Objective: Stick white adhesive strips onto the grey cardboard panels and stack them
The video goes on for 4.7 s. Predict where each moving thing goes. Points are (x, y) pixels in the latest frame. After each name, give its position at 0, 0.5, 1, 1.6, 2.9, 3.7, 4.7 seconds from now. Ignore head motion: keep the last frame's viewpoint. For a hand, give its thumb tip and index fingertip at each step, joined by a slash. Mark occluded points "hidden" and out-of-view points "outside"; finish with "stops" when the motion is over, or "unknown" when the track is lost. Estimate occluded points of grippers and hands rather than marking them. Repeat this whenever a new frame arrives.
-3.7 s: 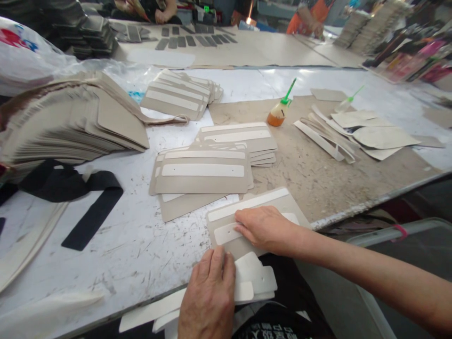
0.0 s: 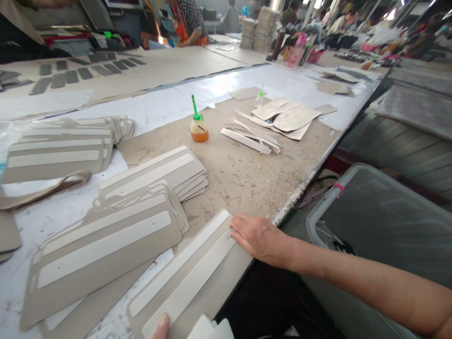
grey cardboard panel: (192, 280) (192, 280) (198, 281) (187, 299) hidden hidden hidden
white adhesive strip: (192, 282) (192, 282) (196, 279) (183, 302) hidden hidden hidden
right hand: (232, 234)/(232, 233) (233, 234)/(231, 230) (235, 235)/(232, 229) (179, 273)/(163, 241) unknown

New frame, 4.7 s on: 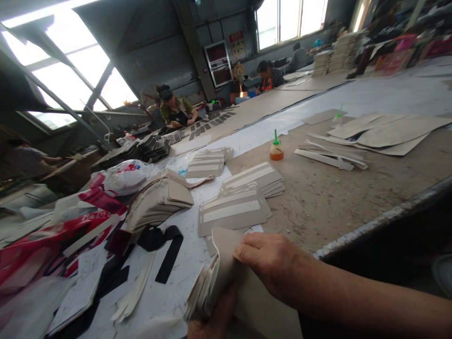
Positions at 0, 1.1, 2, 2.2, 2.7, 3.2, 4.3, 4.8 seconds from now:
grey cardboard panel: (251, 290) (279, 305) (275, 305) (275, 299) (274, 309) (254, 301) (248, 276) (240, 273)
bunch of white strips: hidden (208, 272) (211, 269) (209, 266) (210, 269) (205, 281) (296, 306) (286, 297)
right hand: (246, 258)/(242, 271) (263, 256)/(265, 263) (263, 255)/(259, 259) (260, 260)/(257, 257) (261, 266)/(259, 269) (249, 249)/(251, 258) (295, 270)/(281, 243) (278, 258)/(277, 258)

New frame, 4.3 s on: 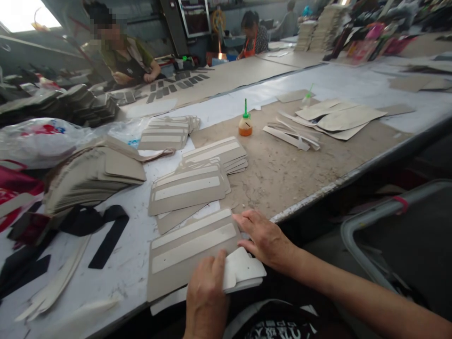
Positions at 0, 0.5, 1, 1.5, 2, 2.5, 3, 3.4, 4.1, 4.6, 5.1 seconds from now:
grey cardboard panel: (194, 254) (187, 252) (186, 251) (185, 252) (185, 253) (184, 252) (184, 255) (185, 254) stops
bunch of white strips: (237, 274) (230, 267) (228, 263) (231, 265) (231, 268) (231, 263) (231, 261) (229, 258) (231, 264) (231, 268) (228, 269)
white adhesive strip: (195, 248) (188, 246) (187, 247) (187, 249) (187, 249) (185, 249) (185, 250) (186, 249) stops
left hand: (215, 272)/(224, 251) (209, 265)/(221, 244) (208, 263)/(220, 240) (211, 260)/(221, 243) (210, 264)/(222, 242) (210, 261)/(219, 238) (210, 261)/(217, 237) (207, 260)/(216, 236) (211, 263)/(219, 241) (212, 265)/(220, 243) (212, 267)/(219, 250)
right hand: (242, 243)/(232, 220) (228, 234)/(227, 233) (225, 224)/(227, 227) (224, 222)/(224, 223) (224, 222)/(220, 221) (224, 225)/(225, 226) (222, 227)/(225, 232) (224, 225)/(225, 227) (237, 218)/(233, 224) (228, 238)/(219, 233) (228, 222)/(229, 216)

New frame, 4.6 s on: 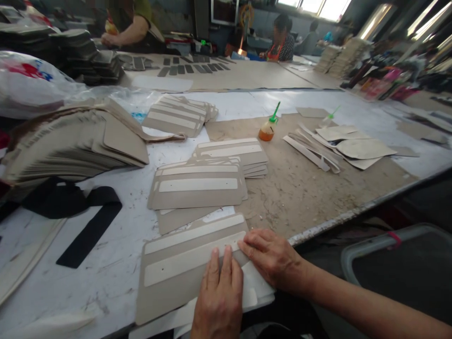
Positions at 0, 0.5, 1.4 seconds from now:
grey cardboard panel: (194, 266) (196, 265) (213, 160)
bunch of white strips: (249, 292) (246, 293) (165, 274)
white adhesive strip: (196, 258) (196, 257) (212, 165)
left hand: (225, 284)/(235, 258) (225, 287)/(235, 266) (191, 269)/(193, 257)
right hand: (250, 255)/(239, 246) (248, 234)/(248, 227) (246, 152)/(247, 146)

